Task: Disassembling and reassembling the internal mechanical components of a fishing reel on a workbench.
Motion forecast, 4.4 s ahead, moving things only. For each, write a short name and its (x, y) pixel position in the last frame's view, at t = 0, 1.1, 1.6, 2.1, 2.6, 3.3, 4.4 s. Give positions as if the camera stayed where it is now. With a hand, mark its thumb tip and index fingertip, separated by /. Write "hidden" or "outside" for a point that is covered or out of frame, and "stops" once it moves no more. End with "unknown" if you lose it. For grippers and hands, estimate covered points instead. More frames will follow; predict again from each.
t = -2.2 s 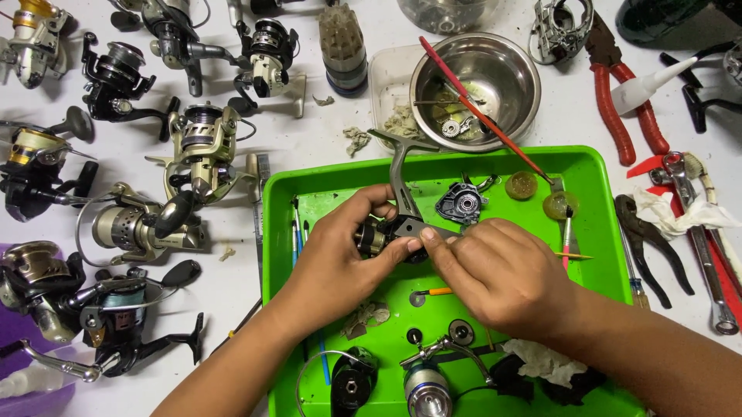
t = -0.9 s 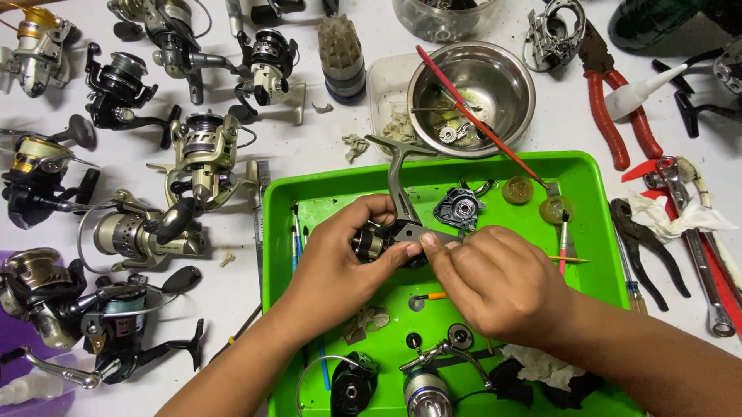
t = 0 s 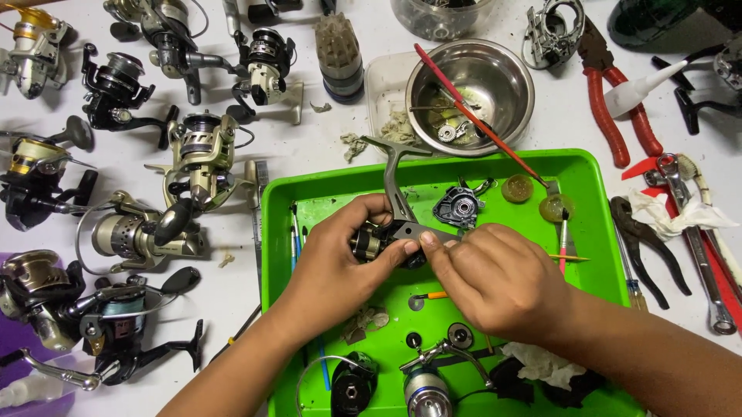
silver and black fishing reel body: (401, 217) (362, 198) (362, 224) (366, 220) (371, 229) (400, 215) (412, 227)
flat dark metal blade: (431, 235) (447, 211) (439, 238) (461, 243) (448, 248) (467, 212) (435, 237)
left hand: (414, 245)/(398, 214) (366, 209)/(356, 184) (359, 217)/(373, 196) (364, 210)/(366, 200) (371, 223)/(382, 204) (393, 246)/(397, 195) (409, 260)/(409, 203)
right hand: (430, 248)/(425, 235) (455, 222)/(449, 208) (433, 231)/(432, 222) (451, 235)/(451, 226) (438, 240)/(437, 231) (469, 211)/(468, 201) (440, 240)/(430, 215)

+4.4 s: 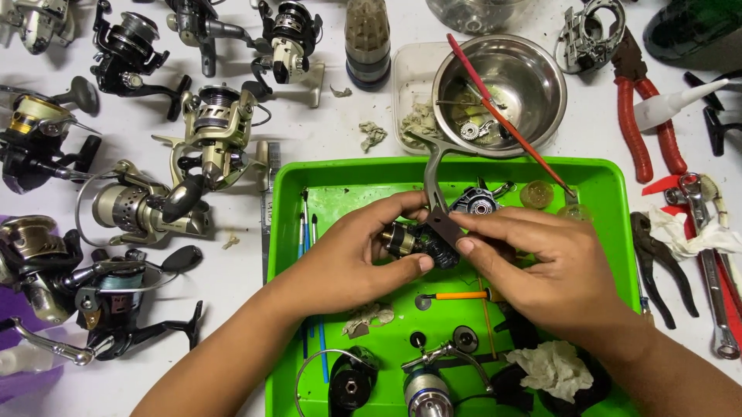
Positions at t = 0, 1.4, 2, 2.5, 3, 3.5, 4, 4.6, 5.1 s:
silver and black fishing reel body: (432, 227) (432, 213) (431, 212) stops
flat dark metal blade: (457, 240) (444, 251) (438, 249) (434, 248) (440, 244) (442, 247) (438, 243) (442, 254) (434, 250)
left hand: (428, 261)/(431, 201) (430, 242)/(428, 206) (427, 242)/(428, 203) (426, 244)/(430, 209) (428, 245)/(431, 208) (427, 243)/(431, 215) (428, 241)/(433, 211) (434, 244)/(432, 211) (427, 241)/(428, 216)
right hand: (463, 243)/(454, 216) (444, 256)/(440, 226) (436, 254)/(429, 220) (437, 255)/(424, 225) (441, 252)/(431, 219) (440, 252)/(430, 219) (441, 255)/(433, 215) (441, 257)/(432, 217) (435, 256)/(425, 218)

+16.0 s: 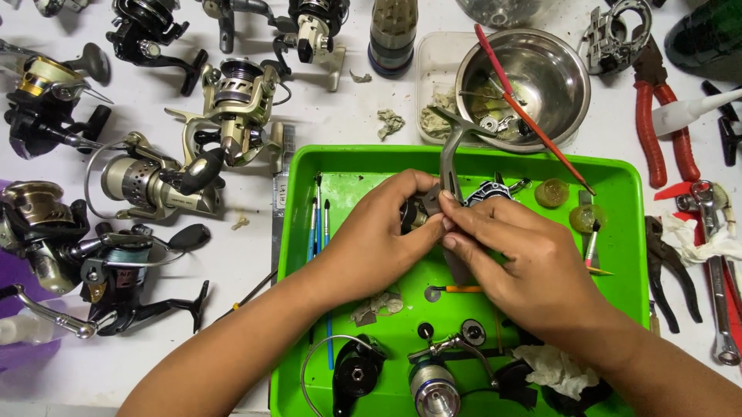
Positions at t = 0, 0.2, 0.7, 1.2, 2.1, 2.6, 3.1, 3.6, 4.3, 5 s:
flat dark metal blade: (449, 235) (453, 234) (459, 239) (450, 237) (452, 236) (453, 237) (457, 236) (454, 234) (511, 218) (521, 209)
left hand: (445, 220)/(444, 194) (451, 222)/(448, 196) (452, 219)/(448, 189) (441, 220)/(441, 187) (445, 219)/(444, 188) (450, 218)/(445, 187) (453, 218)/(447, 183) (452, 217)/(449, 186) (397, 171)/(432, 178) (398, 174)/(432, 182)
right hand: (450, 242)/(440, 199) (457, 241)/(443, 195) (464, 243)/(451, 199) (452, 241)/(439, 202) (458, 239)/(445, 201) (459, 239)/(450, 199) (464, 240)/(456, 198) (459, 236)/(451, 196) (521, 223)/(519, 188) (533, 217)/(539, 182)

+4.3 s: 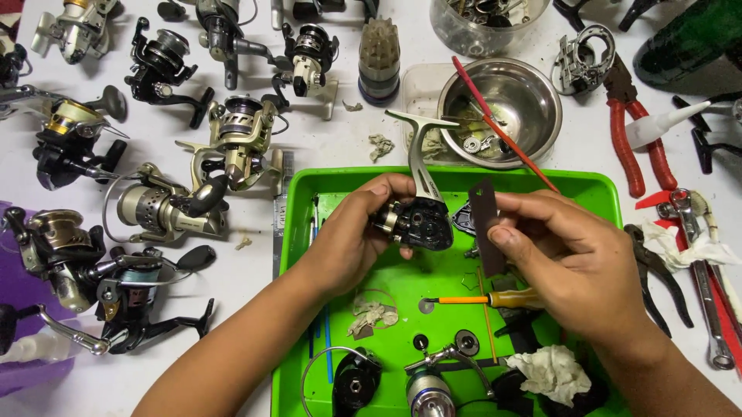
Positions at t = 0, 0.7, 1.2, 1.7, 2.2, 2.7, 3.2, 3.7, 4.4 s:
silver and black fishing reel body: (424, 208) (423, 215) (417, 219) (411, 220) (409, 205) (415, 206) (367, 168) (288, 157) (275, 165)
flat dark metal blade: (488, 228) (497, 220) (500, 219) (503, 218) (509, 212) (511, 211) (463, 241) hidden hidden
left hand: (384, 189)/(417, 195) (384, 192)/(416, 199) (387, 197)/(414, 205) (391, 224)/(406, 211) (382, 213)/(401, 193) (400, 219)/(405, 193) (361, 197)/(356, 157) (267, 184)/(255, 132) (253, 192)/(248, 150)
right hand: (497, 233)/(493, 201) (508, 227)/(511, 195) (511, 224)/(517, 191) (512, 223)/(519, 189) (520, 220)/(528, 187) (520, 218)/(531, 185) (467, 238)/(457, 196) (351, 266)/(343, 259) (281, 304)/(306, 309)

